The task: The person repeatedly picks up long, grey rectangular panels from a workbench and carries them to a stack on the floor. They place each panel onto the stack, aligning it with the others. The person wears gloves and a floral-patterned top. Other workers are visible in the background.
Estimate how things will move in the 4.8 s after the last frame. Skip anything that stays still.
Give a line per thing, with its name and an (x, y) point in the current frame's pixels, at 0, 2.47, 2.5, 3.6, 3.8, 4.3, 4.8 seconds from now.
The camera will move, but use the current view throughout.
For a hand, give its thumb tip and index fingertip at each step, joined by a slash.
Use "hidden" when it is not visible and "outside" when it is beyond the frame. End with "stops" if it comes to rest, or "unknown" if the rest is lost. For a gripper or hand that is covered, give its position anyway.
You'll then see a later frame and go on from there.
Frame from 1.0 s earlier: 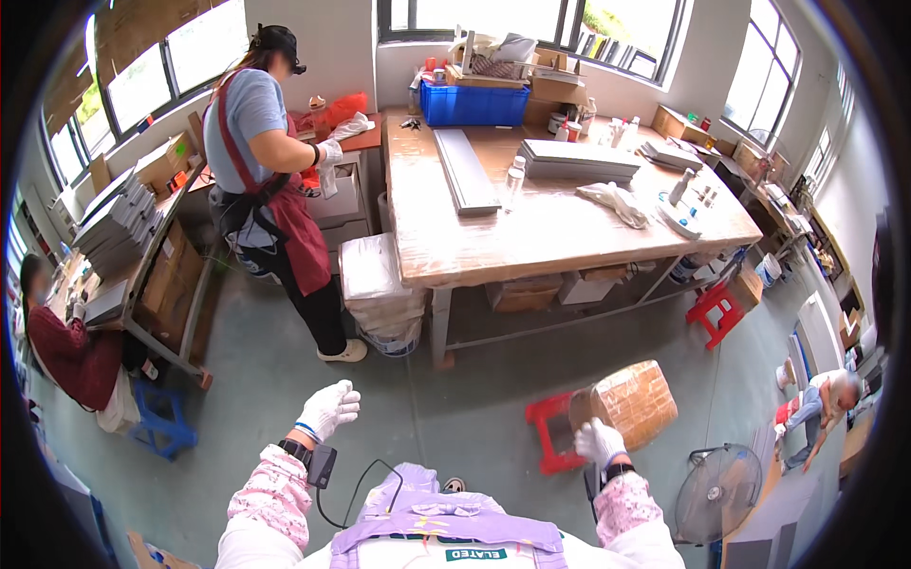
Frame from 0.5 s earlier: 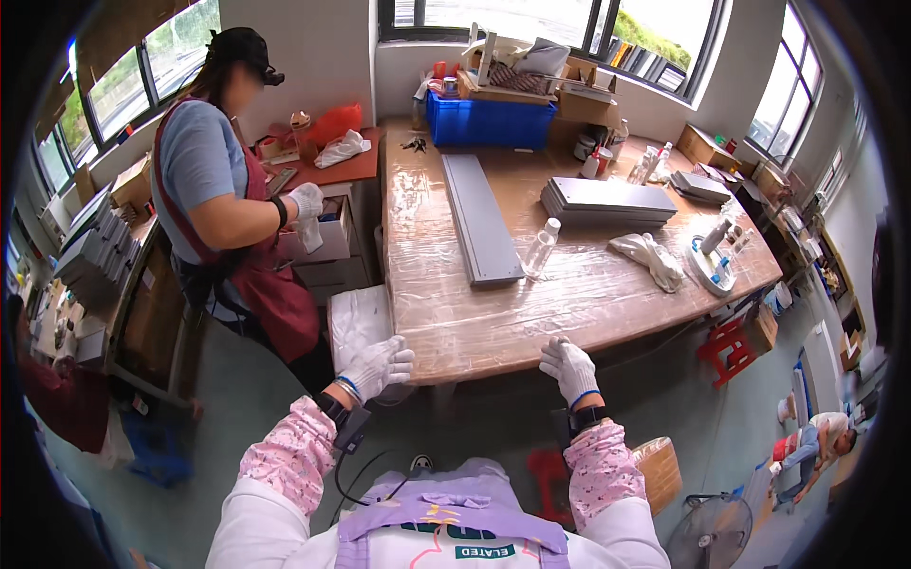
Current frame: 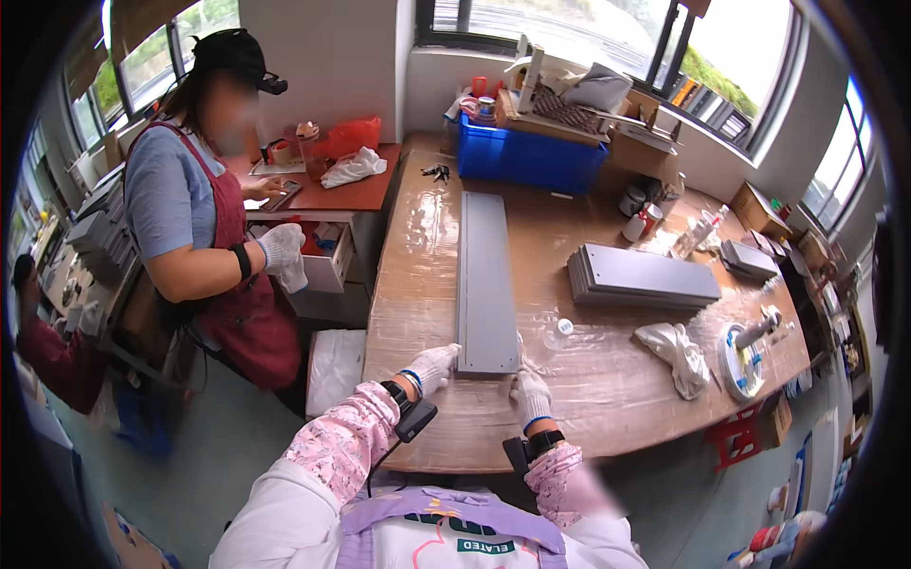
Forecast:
bundle of long grey grooved panels: (487, 277) outside outside hidden hidden hidden hidden
left hand: (455, 354)/(460, 359) outside outside unknown
right hand: (520, 372)/(513, 369) outside outside unknown

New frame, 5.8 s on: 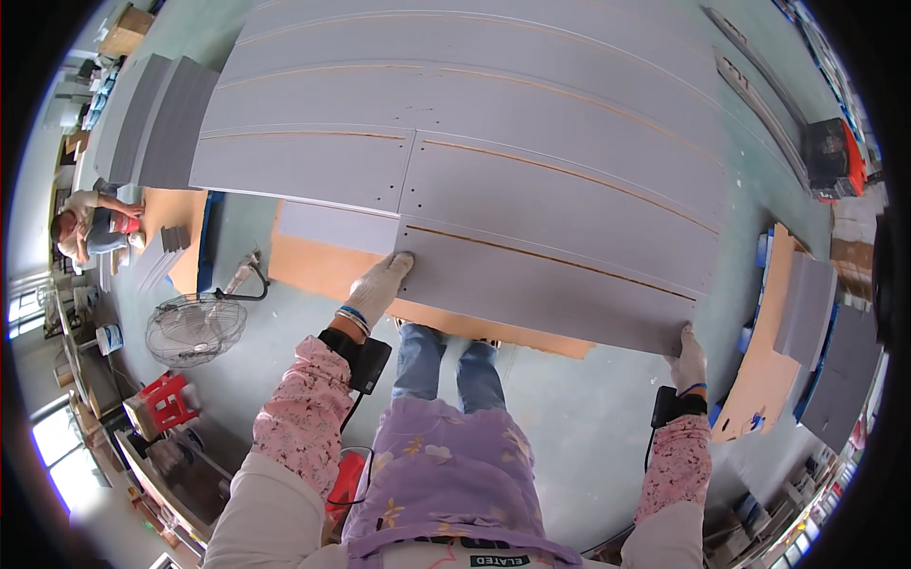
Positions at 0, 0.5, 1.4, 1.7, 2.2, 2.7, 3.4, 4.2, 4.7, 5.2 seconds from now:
bundle of long grey grooved panels: (548, 292) (558, 287) (557, 282) (540, 264) (540, 264) (540, 264) hidden hidden hidden hidden
left hand: (408, 255)/(406, 258) (409, 254)/(410, 256) (412, 268)/(418, 277) (368, 318)/(366, 307) (275, 409)/(281, 415) (291, 531)/(301, 535) (291, 528)/(296, 528) (231, 519)/(234, 512) (214, 519)/(216, 513) (187, 517)/(188, 511)
right hand: (689, 326)/(680, 326) (693, 330)/(680, 329) (679, 326)/(652, 321) (666, 334)/(637, 346) (619, 368)/(610, 385) (393, 380)/(397, 392) (256, 320)/(257, 326) (172, 367)/(180, 372) (153, 377)/(154, 379) (137, 449)/(140, 449)

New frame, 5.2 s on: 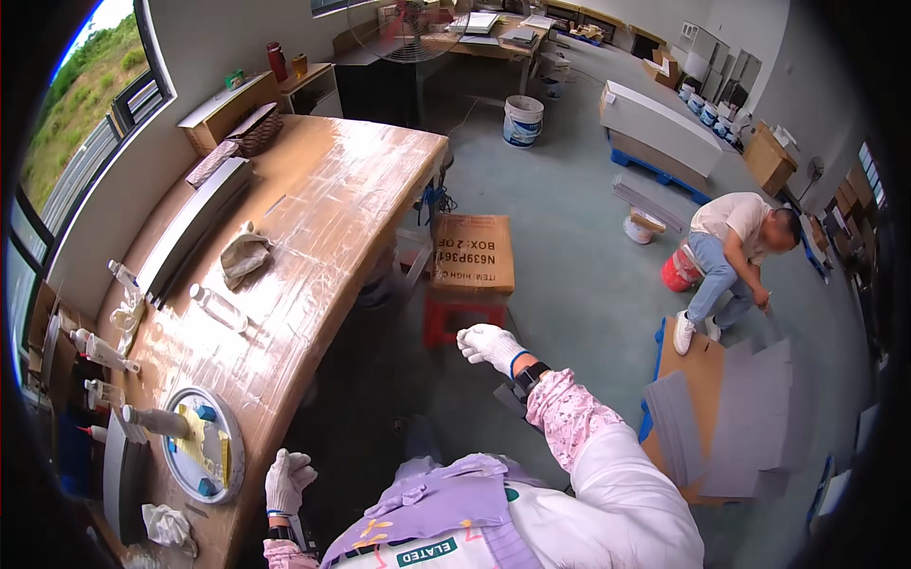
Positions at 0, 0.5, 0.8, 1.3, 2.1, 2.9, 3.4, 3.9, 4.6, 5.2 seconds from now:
crumpled off-white rag: (246, 256) (246, 256) (238, 262) (298, 218) (353, 204) stops
thin metal scraper blade: (276, 203) (276, 203) (276, 203) (276, 203) (280, 219) (325, 246) (323, 244) hidden hidden hidden
left hand: (279, 452)/(299, 459) (263, 373)/(282, 382) (264, 375)/(282, 381) (264, 386)/(281, 387) (266, 389)/(283, 389) (259, 382)/(274, 384) (266, 372)/(272, 385) (320, 328)/(317, 340) (585, 335)/(576, 347) (663, 321)/(647, 328)
right hand: (464, 334)/(463, 342) (343, 257)/(344, 259) (241, 264)/(234, 242) (301, 215)/(290, 221) (288, 214)/(289, 210) (323, 232)/(323, 231) (402, 285)/(407, 288) (571, 442)/(561, 456) (560, 544)/(553, 544) (621, 493)/(613, 493)

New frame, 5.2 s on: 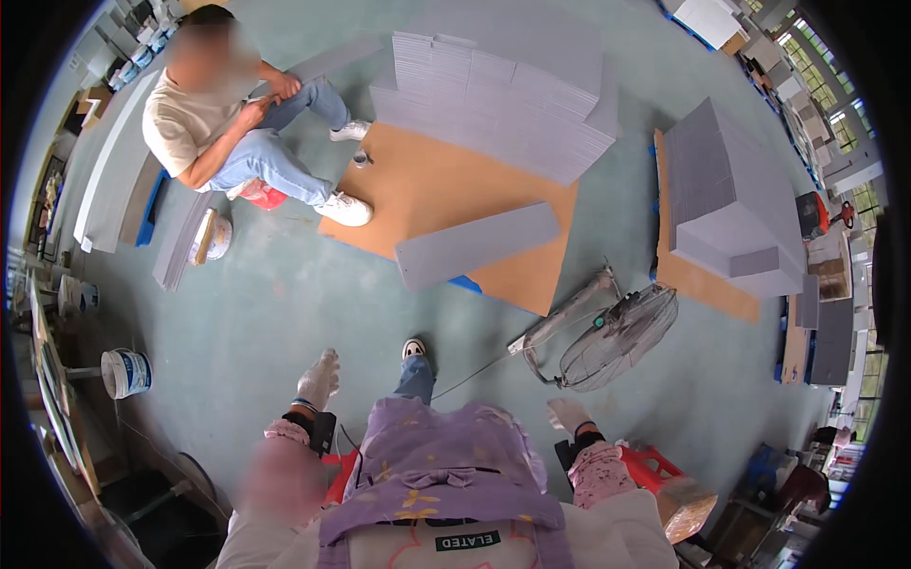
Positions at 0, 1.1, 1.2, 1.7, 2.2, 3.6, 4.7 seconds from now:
stack of long plain grey panels: (477, 243) (477, 261) (476, 264) (455, 286) (451, 291) (339, 328) outside
left hand: (327, 352)/(337, 359) (372, 274)/(389, 288) (369, 284)/(384, 295) (336, 282)/(348, 297) (341, 288)/(355, 301) (337, 401)/(348, 386) outside
right hand: (551, 403)/(548, 408) (561, 236)/(558, 227) (559, 237)/(556, 227) (550, 281)/(546, 277) (551, 265)/(545, 272) (290, 293)/(294, 296) (222, 524)/(229, 525)

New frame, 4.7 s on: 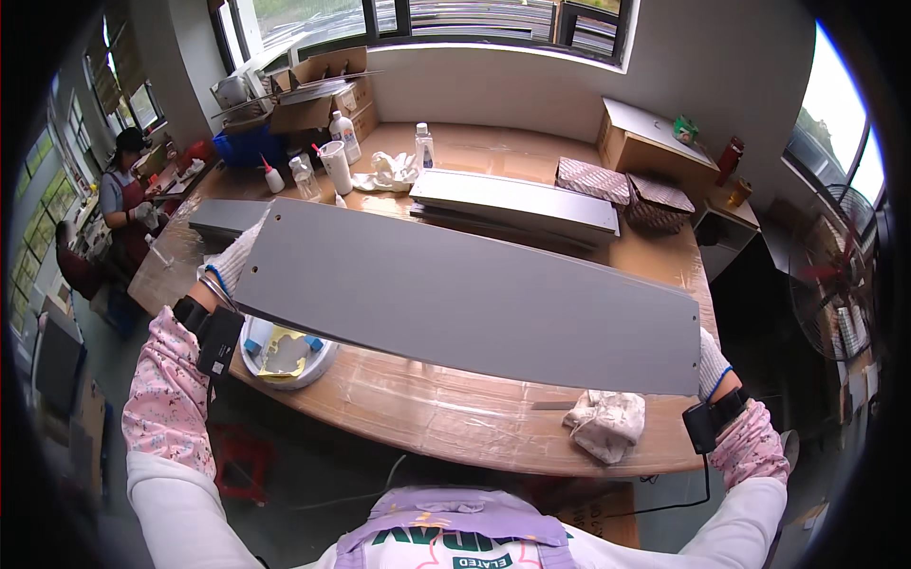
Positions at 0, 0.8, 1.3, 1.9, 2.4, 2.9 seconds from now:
stack of long plain grey panels: (477, 302) (494, 297) (508, 269) stops
left hand: (279, 272)/(287, 230) (387, 266)/(375, 254) (402, 194)/(430, 224) (481, 324)/(509, 336) (450, 319)/(452, 326) (498, 321)/(492, 333)
right hand: (670, 328)/(656, 329) (621, 319)/(619, 319) (563, 271)/(549, 278) (516, 313)/(504, 337) (511, 323)/(516, 329) (547, 375)/(547, 339)

